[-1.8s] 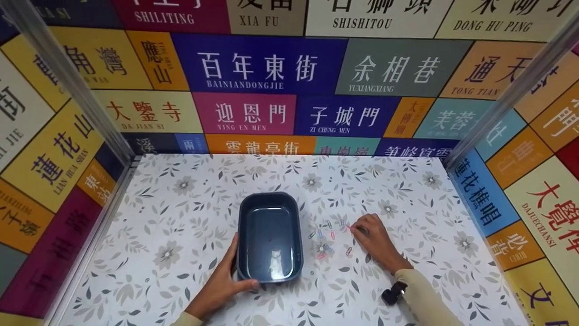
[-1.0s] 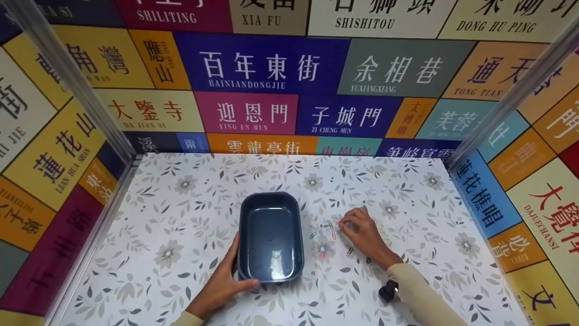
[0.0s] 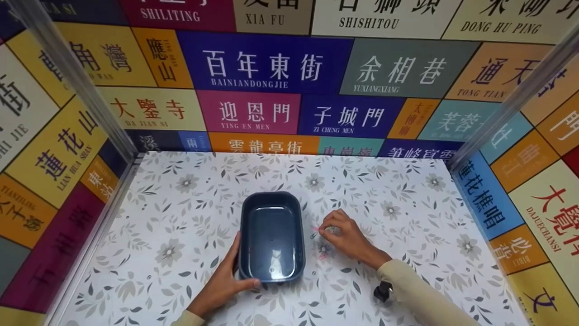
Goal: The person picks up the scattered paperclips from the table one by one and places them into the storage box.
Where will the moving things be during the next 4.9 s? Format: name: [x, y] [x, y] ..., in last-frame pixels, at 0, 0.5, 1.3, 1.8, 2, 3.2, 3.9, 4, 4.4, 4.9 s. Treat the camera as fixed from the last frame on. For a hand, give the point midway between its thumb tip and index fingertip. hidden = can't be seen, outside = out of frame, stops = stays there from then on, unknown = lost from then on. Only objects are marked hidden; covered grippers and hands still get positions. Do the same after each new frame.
pink paperclip: [316, 229] [307, 232] [291, 240] [285, 244] [284, 245] [275, 262] [279, 267] [280, 268] stops
right hand: [325, 227] [315, 230] [301, 236] [296, 241] [295, 242] [283, 256] [282, 254] [283, 251] [293, 239] [309, 231]

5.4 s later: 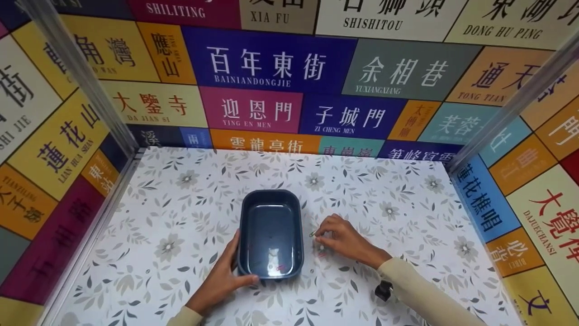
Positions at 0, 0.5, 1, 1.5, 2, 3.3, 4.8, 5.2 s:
red paperclip: hidden hidden hidden hidden [349, 251] [346, 247] [310, 221] [298, 221]
right hand: [322, 235] [331, 238] [342, 237] [350, 242] [353, 243] [355, 245] [319, 219] [307, 218]

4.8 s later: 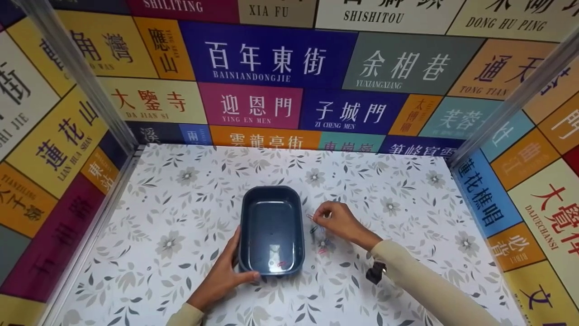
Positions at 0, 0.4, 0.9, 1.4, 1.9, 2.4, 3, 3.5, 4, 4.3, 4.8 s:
red paperclip: [310, 217] [299, 218] [284, 213] [275, 213] hidden hidden hidden hidden hidden hidden hidden
right hand: [320, 215] [308, 214] [293, 210] [285, 209] [275, 208] [269, 207] [270, 207] [271, 209] [267, 206] [268, 203] [277, 196]

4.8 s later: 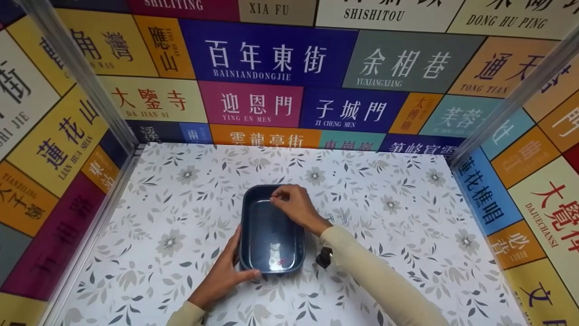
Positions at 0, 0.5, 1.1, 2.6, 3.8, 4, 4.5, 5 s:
right hand: [277, 194] [294, 190] [307, 198] [330, 214] [337, 217] stops

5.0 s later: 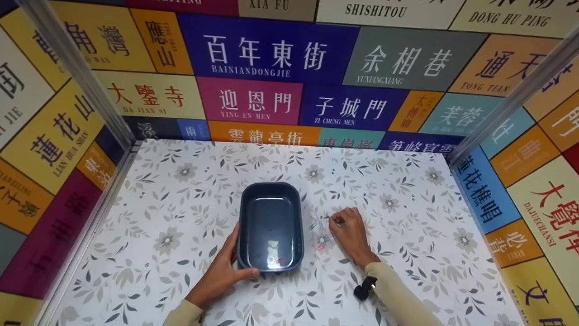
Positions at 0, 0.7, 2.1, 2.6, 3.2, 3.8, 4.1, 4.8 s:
green paperclip: [327, 217] [323, 216] [283, 206] [271, 202] [259, 199] [255, 195] [251, 194] hidden
right hand: [337, 215] [331, 205] [291, 200] [279, 196] [270, 194] [264, 194] stops

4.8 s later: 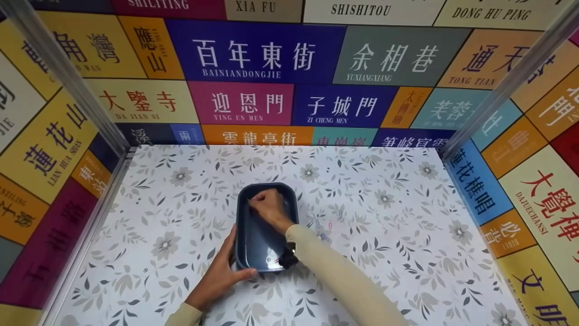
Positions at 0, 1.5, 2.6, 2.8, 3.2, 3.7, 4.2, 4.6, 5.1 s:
right hand: [256, 198] [261, 191] [283, 195] [287, 197] [296, 200] [303, 205] [311, 207] [318, 209] [322, 214]

